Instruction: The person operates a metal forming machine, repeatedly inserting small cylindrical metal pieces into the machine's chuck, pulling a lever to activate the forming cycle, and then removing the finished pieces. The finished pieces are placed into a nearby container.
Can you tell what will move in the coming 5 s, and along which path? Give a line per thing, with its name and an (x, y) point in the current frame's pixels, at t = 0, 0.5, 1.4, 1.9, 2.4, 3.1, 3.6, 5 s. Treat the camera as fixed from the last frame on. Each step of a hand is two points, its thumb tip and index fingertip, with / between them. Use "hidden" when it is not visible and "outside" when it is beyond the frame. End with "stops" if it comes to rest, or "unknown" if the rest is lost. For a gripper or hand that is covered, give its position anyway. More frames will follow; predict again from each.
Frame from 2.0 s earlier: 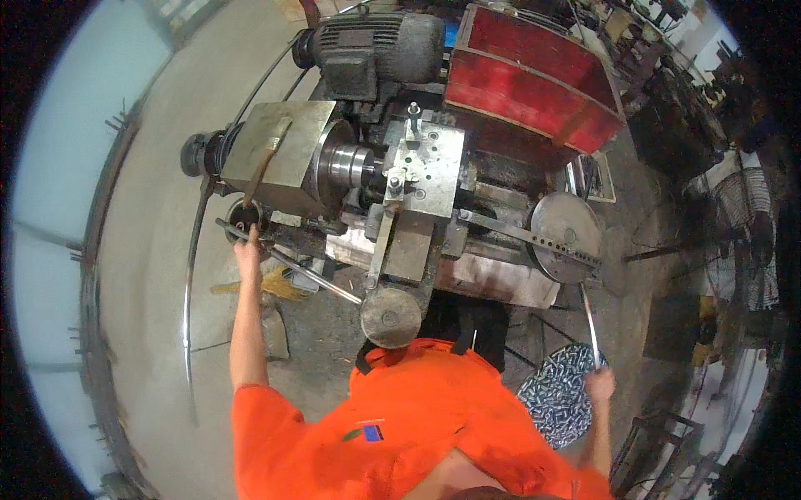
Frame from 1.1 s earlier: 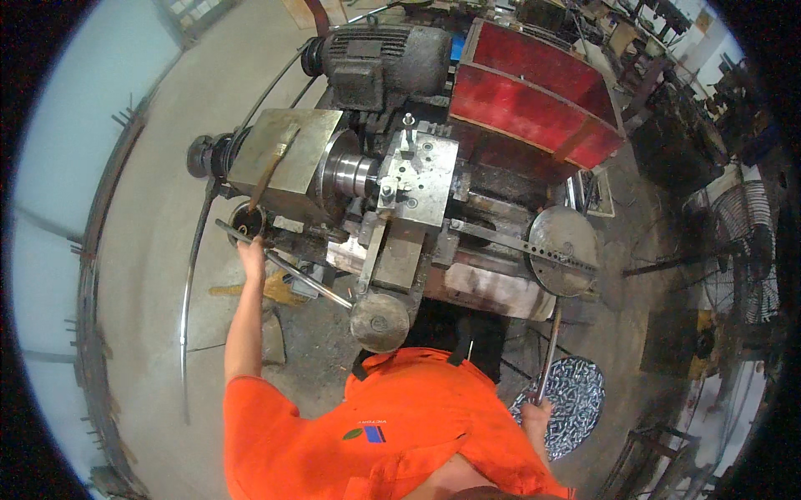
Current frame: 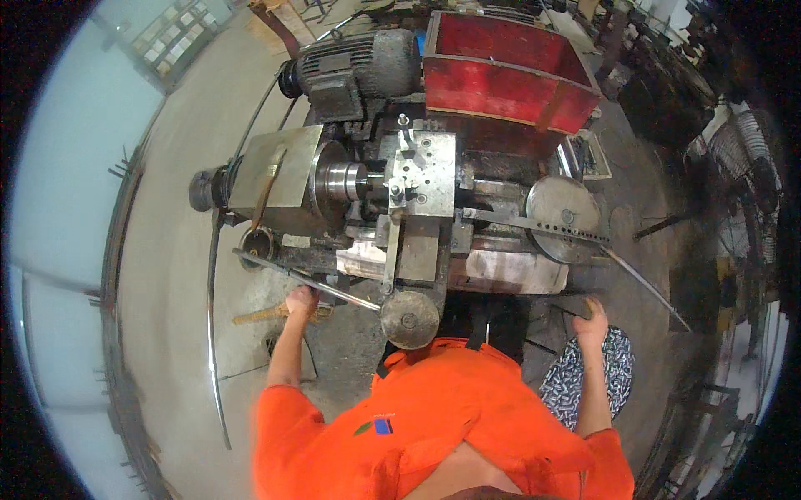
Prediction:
long curved steel clamp lever: (212, 269) (212, 269) (212, 304) (230, 285) (231, 301) stops
small cylindrical metal piece: (374, 181) (374, 181) (388, 197) (397, 208) (421, 262) (436, 260) (444, 256) hidden
left hand: (320, 293)/(309, 294) (323, 298)/(312, 295) (207, 338)/(224, 352) (247, 328)/(242, 334) (408, 259)/(414, 270) (418, 260)/(429, 280) (422, 260)/(438, 278) (320, 260)/(317, 251)
right hand: (579, 317)/(589, 297) (565, 274)/(565, 255) (375, 198)/(373, 193) (397, 224)/(390, 210) (432, 299)/(427, 283) (451, 297)/(432, 272) (458, 286)/(438, 264) (603, 368)/(608, 369)

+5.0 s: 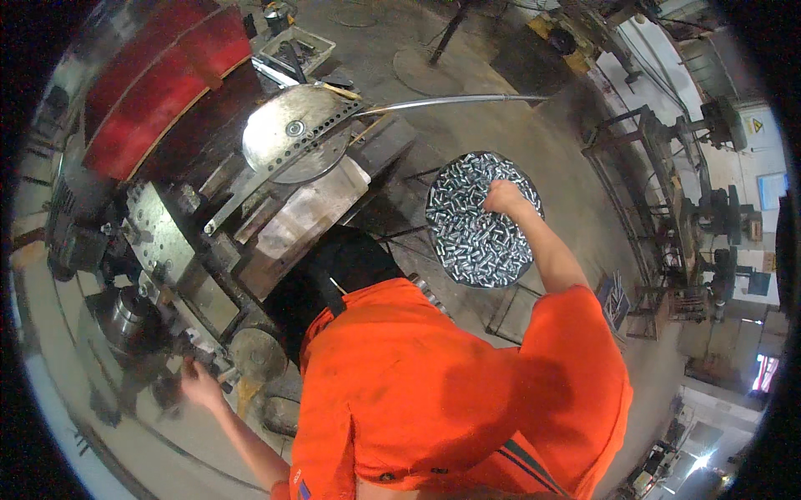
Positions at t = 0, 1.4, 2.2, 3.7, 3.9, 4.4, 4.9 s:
long curved steel clamp lever: (185, 458) (185, 458) (185, 458) (167, 462) stops
steel feed lever with large disc: (457, 100) (457, 100) (457, 100) (457, 100) (457, 100) (455, 103) (407, 189)
small cylindrical metal piece: hidden (252, 266) (203, 281) hidden (148, 279) stops
left hand: (193, 363)/(187, 358) (220, 297)/(245, 293) (187, 325)/(193, 320) (194, 467)/(189, 468) (230, 383)/(223, 386) (201, 393)/(200, 393) (177, 395)/(178, 394)
right hand: (489, 199)/(496, 194) (278, 301)/(244, 299) (211, 323)/(196, 320) (161, 281)/(147, 277) (220, 211)/(196, 204) (468, 114)/(462, 97) (446, 228)/(443, 222)

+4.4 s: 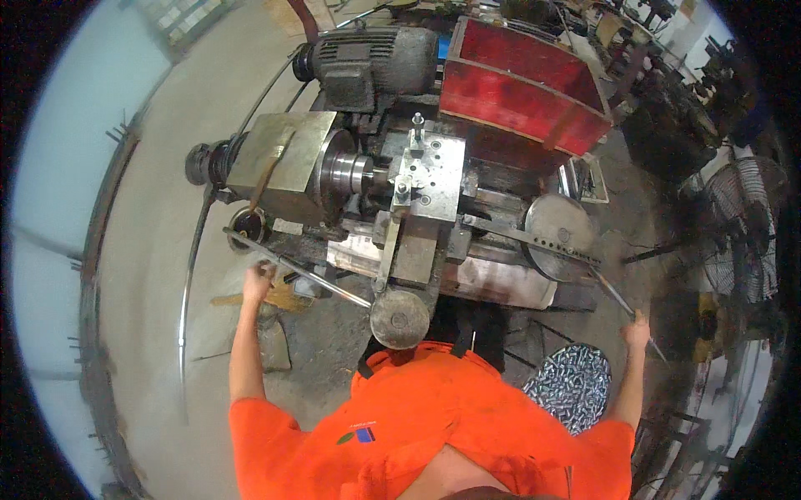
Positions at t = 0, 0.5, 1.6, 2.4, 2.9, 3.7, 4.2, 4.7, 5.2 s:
long curved steel clamp lever: (192, 252) (192, 252) (192, 252) (192, 252) (192, 252) (207, 286) (218, 274) stops
steel feed lever with large disc: (628, 310) (562, 333) (598, 319) (633, 312) stops
small cylindrical metal piece: (379, 175) (379, 175) (379, 175) (379, 175) (379, 175) (385, 207) (390, 235) (412, 270) (422, 264)
left hand: (273, 265)/(268, 263) (259, 242)/(257, 242) (265, 237)/(264, 243) (319, 280)/(309, 286) (290, 289)/(283, 282) (199, 327)/(211, 342) (259, 282)/(255, 280) (401, 259)/(413, 277) (409, 256)/(420, 283)
right hand: (625, 324)/(632, 310) (548, 377)/(549, 372) (603, 348)/(614, 337) (554, 335)/(559, 321) (491, 239)/(483, 213) (379, 193)/(381, 186) (403, 263)/(399, 249) (430, 312)/(417, 287) (438, 304)/(424, 275)

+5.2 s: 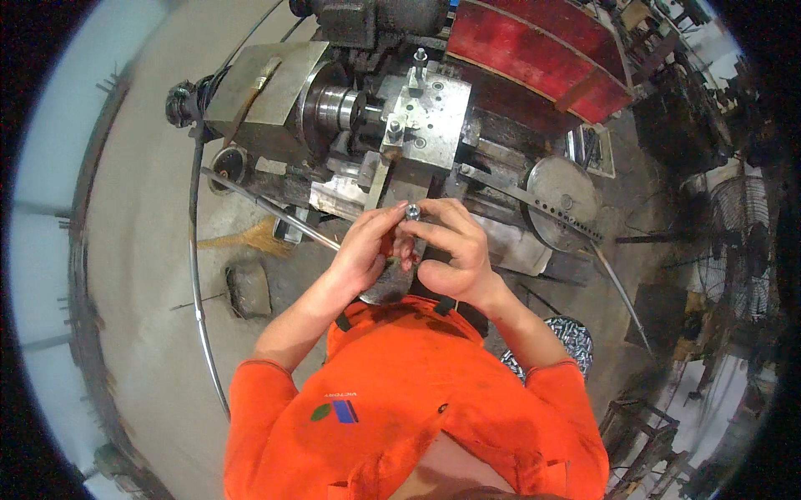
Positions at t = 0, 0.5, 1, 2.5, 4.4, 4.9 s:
small cylindrical metal piece: (412, 212) (433, 203) (454, 179) hidden hidden hidden
left hand: (397, 202)/(407, 233) (393, 199)/(408, 221) (370, 201)/(383, 218) (325, 199)/(322, 192) (191, 243)/(186, 230) (200, 290)/(195, 289)
right hand: (425, 259)/(412, 226) (441, 251)/(427, 211) (459, 224)/(449, 187) (555, 355)/(559, 353) (386, 132)/(382, 123) (378, 130)/(377, 124)

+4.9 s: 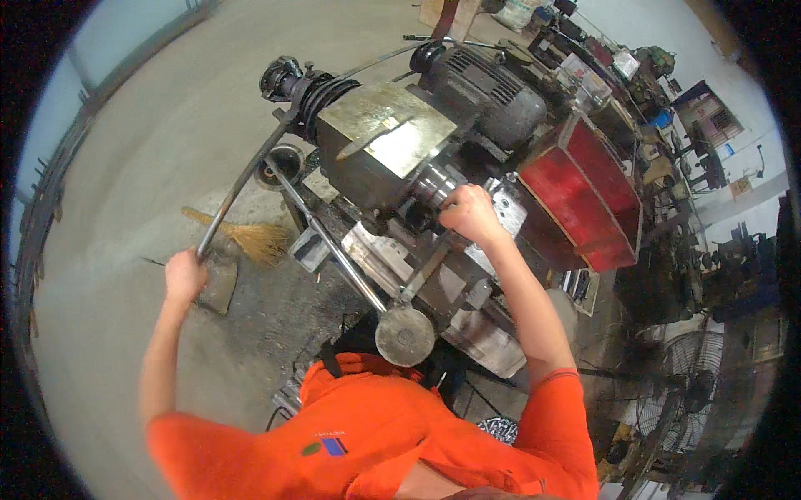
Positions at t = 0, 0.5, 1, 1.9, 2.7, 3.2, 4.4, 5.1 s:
long curved steel clamp lever: (234, 194) (207, 158) (220, 160) (220, 160) (220, 160) (220, 160) (220, 160) (246, 184)
steel feed lever with large disc: (574, 412) (574, 412) (574, 412) (508, 410) (540, 409) (574, 410) stops
small cylindrical metal piece: (447, 204) (440, 198) (433, 193) (433, 193) (433, 193) (433, 193) hidden (443, 195)
left hand: (194, 262)/(190, 258) (178, 191)/(178, 179) (283, 240)/(281, 234) (288, 187)/(282, 182) (284, 186)/(281, 188) (292, 238)/(283, 226) (176, 201)/(172, 208) (217, 239)/(207, 251)
right hand: (448, 216)/(447, 210) (456, 225)/(453, 209) (559, 362)/(565, 345) (481, 434)/(482, 429) (531, 427)/(542, 422) (520, 407)/(546, 398) (445, 217)/(448, 214) (450, 232)/(452, 219)

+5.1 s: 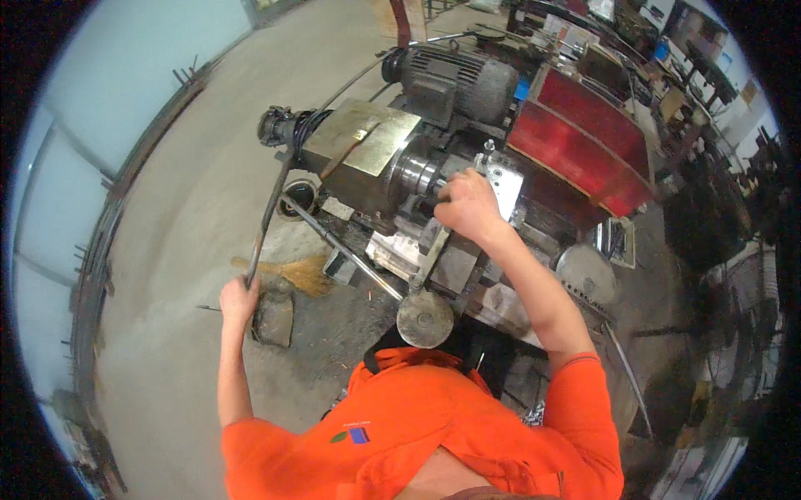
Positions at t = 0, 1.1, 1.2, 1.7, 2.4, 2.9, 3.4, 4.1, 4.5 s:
small cylindrical metal piece: (442, 185) (450, 270) (457, 268) (528, 218) hidden hidden hidden hidden hidden
left hand: (253, 269)/(248, 282) (440, 262)/(439, 257) (413, 257)/(413, 232) (345, 259)/(344, 235) (258, 131)/(255, 132) (271, 115)/(268, 115) (265, 120)/(263, 121) (212, 176)/(220, 188) (240, 182)/(241, 185)
right hand: (445, 214)/(446, 202) (472, 301)/(462, 273) (478, 300)/(468, 272) (537, 243)/(535, 219) (435, 180)/(441, 159) (437, 168)/(436, 157) (435, 165)/(435, 156) (572, 356)/(581, 339) (568, 432)/(569, 435)

